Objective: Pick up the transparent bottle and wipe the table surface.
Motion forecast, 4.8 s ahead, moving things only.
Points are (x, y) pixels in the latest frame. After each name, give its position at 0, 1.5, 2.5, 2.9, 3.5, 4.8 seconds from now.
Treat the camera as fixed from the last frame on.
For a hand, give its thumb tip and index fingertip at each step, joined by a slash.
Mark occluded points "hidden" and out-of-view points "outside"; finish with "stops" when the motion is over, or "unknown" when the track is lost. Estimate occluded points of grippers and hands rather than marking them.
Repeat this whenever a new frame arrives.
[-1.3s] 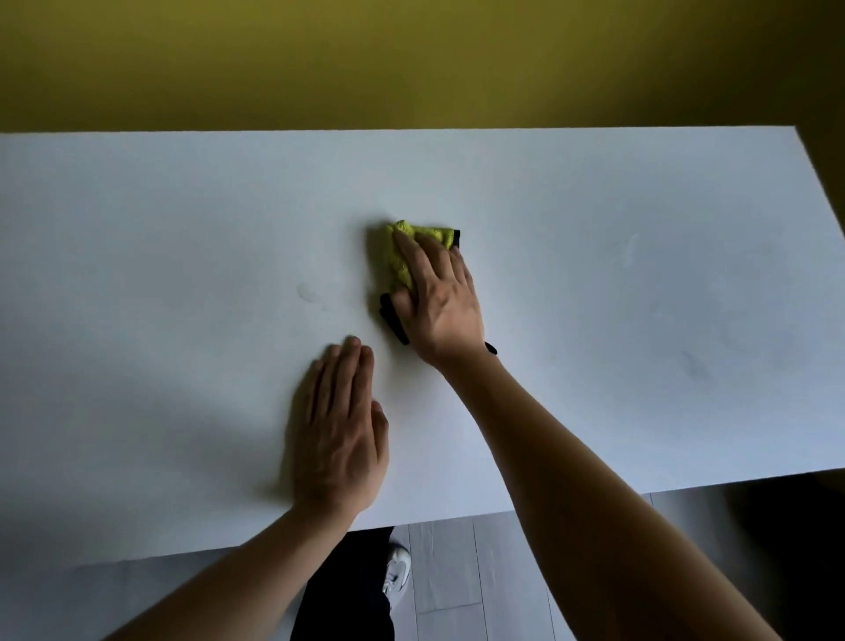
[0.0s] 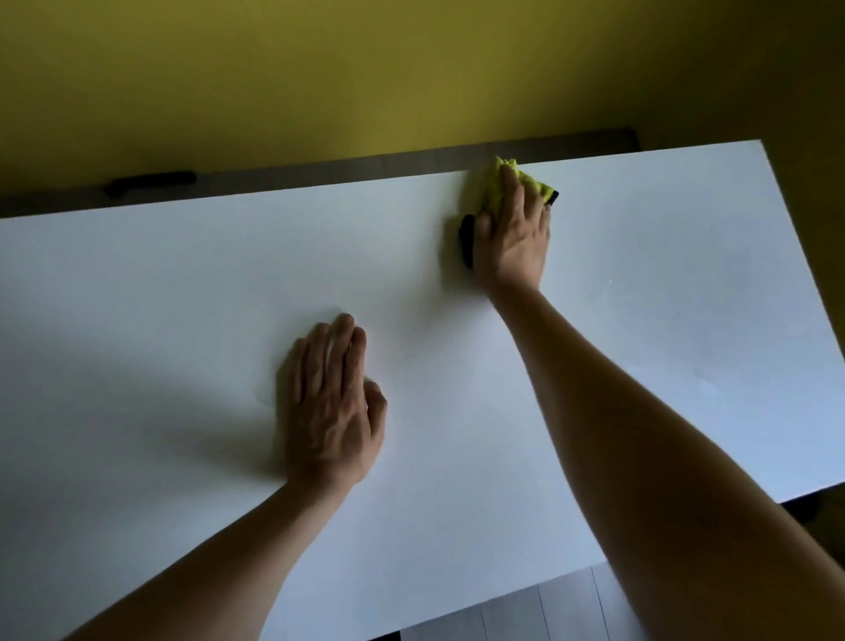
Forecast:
yellow-green cleaning cloth with dark trim: (508, 207) (630, 259) (632, 184) (604, 189) (536, 232) (663, 340)
left hand: (360, 377)/(349, 329) (361, 381)/(351, 331) (505, 322)/(485, 281) (505, 322)/(485, 279) (505, 323)/(486, 280) (492, 324)/(487, 287)
right hand: (488, 215)/(512, 176) (608, 263)/(624, 222) (616, 191)/(623, 151) (590, 201)/(587, 152) (517, 258)/(514, 205) (638, 362)/(653, 306)

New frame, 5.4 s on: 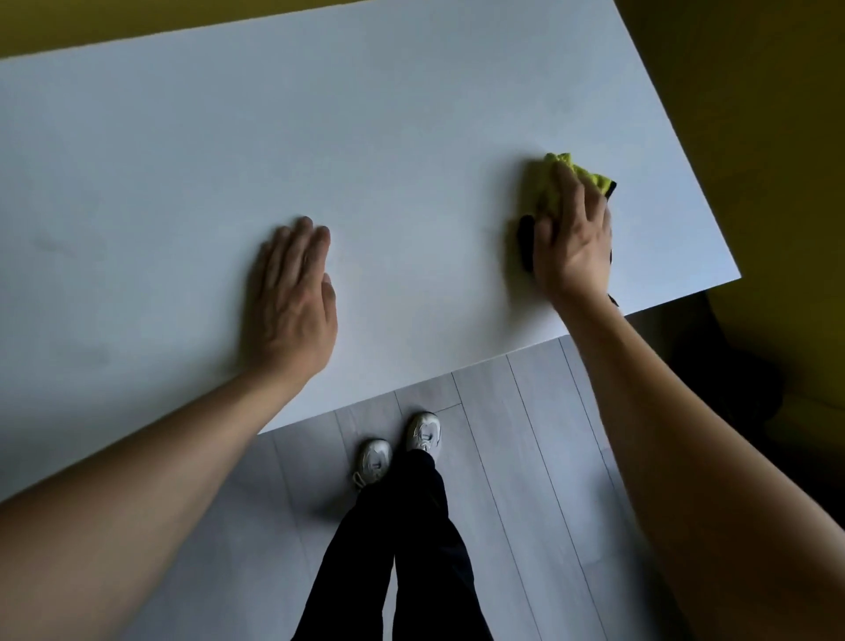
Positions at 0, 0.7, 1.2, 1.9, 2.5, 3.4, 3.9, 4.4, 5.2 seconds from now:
yellow-green cleaning cloth with dark trim: (569, 205) (575, 261) (439, 300) (702, 222) (699, 176) (633, 96) (624, 40) (478, 40) outside
left hand: (317, 273)/(315, 230) (316, 275)/(314, 230) (319, 274)/(313, 232) (518, 268)/(503, 223) (513, 266)/(496, 222) (496, 215)/(478, 173) (476, 137)/(456, 98) (471, 116)/(452, 79) (557, 140)/(552, 99)
right hand: (547, 222)/(566, 170) (553, 286)/(571, 231) (407, 336)/(412, 274) (663, 244)/(698, 194) (688, 199)/(708, 148) (608, 119)/(618, 71) (604, 63)/(610, 14) (480, 68)/(456, 28) outside

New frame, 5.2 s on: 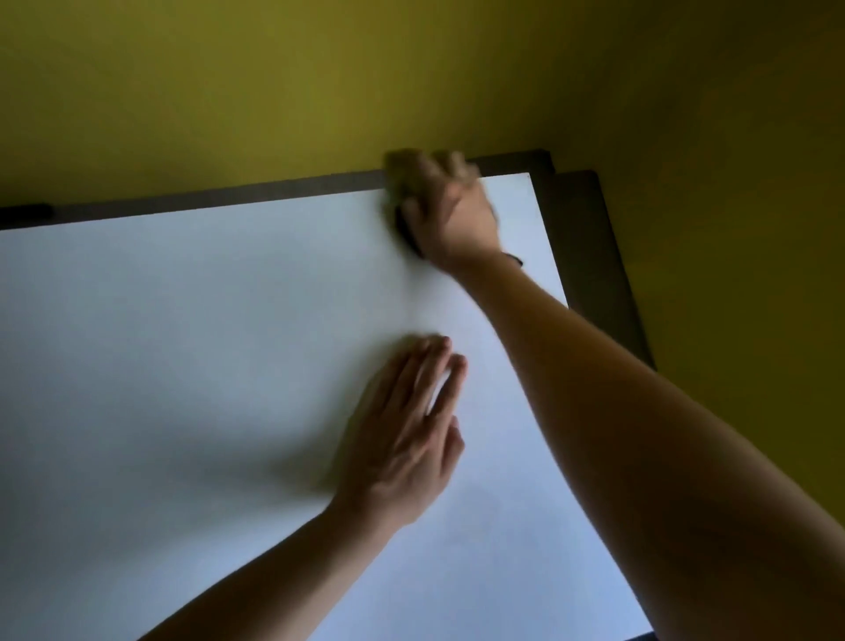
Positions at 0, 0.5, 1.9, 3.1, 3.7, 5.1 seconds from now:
yellow-green cleaning cloth with dark trim: (420, 189) (542, 249) (601, 449) (573, 350) (569, 344) (486, 179)
left hand: (444, 410)/(447, 352) (451, 408)/(457, 348) (461, 410)/(464, 352) (486, 500)/(489, 434) (423, 379)/(422, 320) (420, 374)/(421, 314)
right hand: (409, 201)/(403, 159) (538, 264)/(564, 216) (600, 472)/(627, 424) (572, 368)/(599, 325) (574, 368)/(599, 320) (488, 172)/(494, 156)

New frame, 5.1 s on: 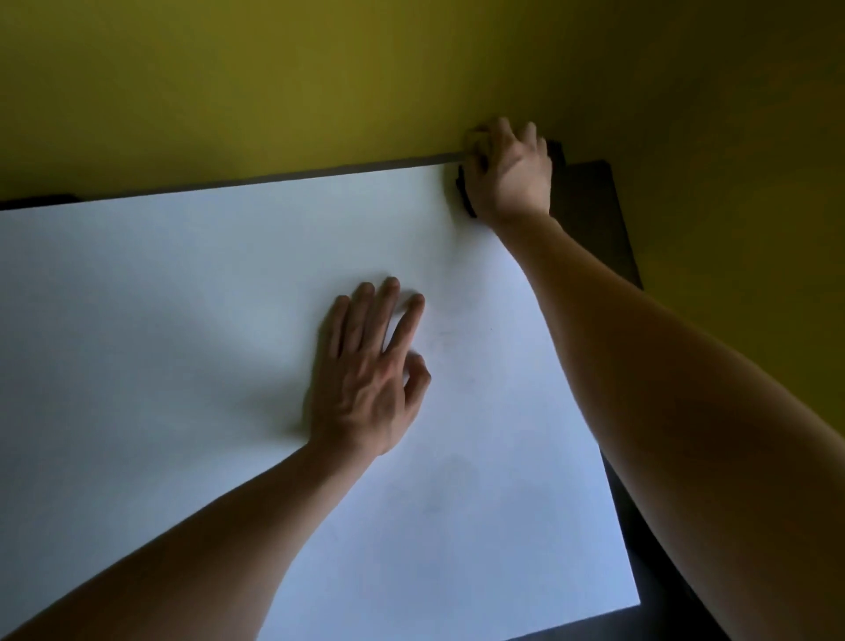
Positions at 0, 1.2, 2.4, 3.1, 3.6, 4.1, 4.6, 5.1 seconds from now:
yellow-green cleaning cloth with dark trim: (478, 161) (618, 542) (527, 182) (570, 326) (639, 552) outside outside outside
left hand: (406, 350)/(408, 291) (401, 379)/(394, 328) (407, 418)/(421, 352) stops
right hand: (479, 154)/(486, 138) (606, 563)/(647, 516) (521, 190)/(546, 170) (558, 336)/(588, 313) (618, 568)/(672, 553) outside outside outside

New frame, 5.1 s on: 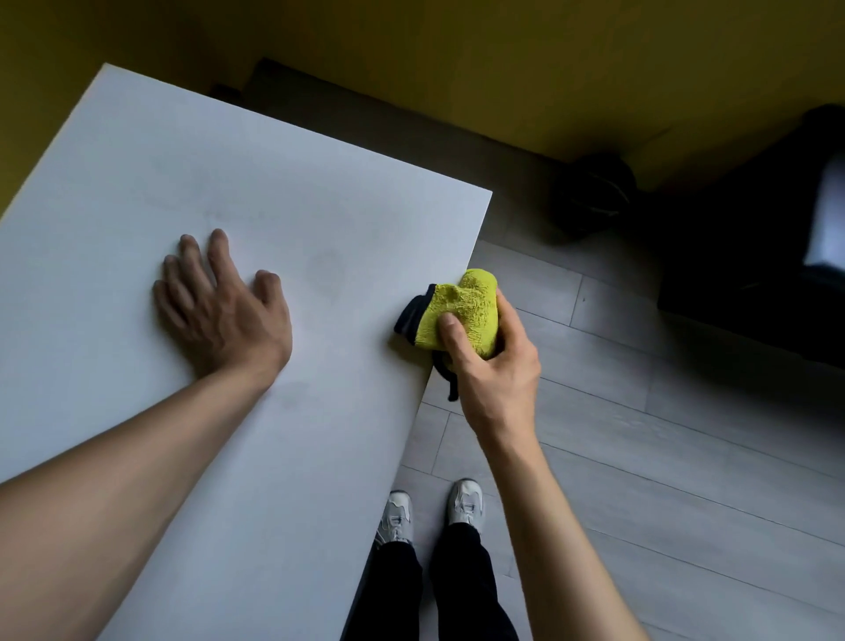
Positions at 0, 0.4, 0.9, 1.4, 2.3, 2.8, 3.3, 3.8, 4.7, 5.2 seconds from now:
yellow-green cleaning cloth with dark trim: (457, 315) (443, 287) (453, 261) (469, 203) (392, 428) (369, 515) (397, 431) (333, 631) outside outside
left hand: (255, 277)/(209, 239) (253, 277)/(208, 238) (255, 276)/(209, 238) (257, 277)/(212, 237) (280, 613)/(280, 539) (276, 615)/(276, 539) (278, 612)/(278, 537) (261, 622)/(271, 541) outside outside
right hand: (448, 315)/(482, 287) (433, 275)/(479, 265) (442, 258)/(479, 247) (456, 206)/(488, 212) (370, 447)/(423, 413) (349, 536)/(397, 491) (383, 438)/(421, 422) outside/(362, 603) outside outside

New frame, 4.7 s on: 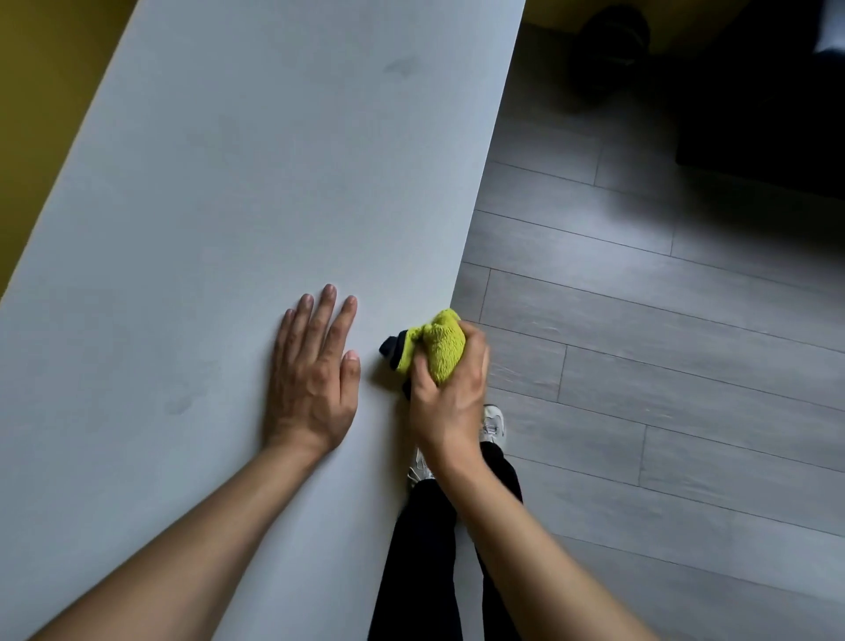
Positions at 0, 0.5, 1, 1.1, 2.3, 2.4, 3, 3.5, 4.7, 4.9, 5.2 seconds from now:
yellow-green cleaning cloth with dark trim: (430, 346) (450, 265) (415, 413) (427, 370) (411, 434) (398, 489) (373, 591) outside outside outside outside
left hand: (347, 348)/(345, 298) (348, 350)/(345, 298) (340, 381)/(337, 330) (328, 435)/(322, 382) (275, 602)/(265, 539) (275, 602)/(265, 539) outside/(260, 574) outside outside outside outside
right hand: (423, 354)/(450, 324) (441, 272)/(468, 262) (403, 418)/(434, 396) (416, 376)/(444, 362) (403, 446)/(428, 426) (389, 501)/(416, 478) (359, 606)/(389, 580) outside outside outside outside

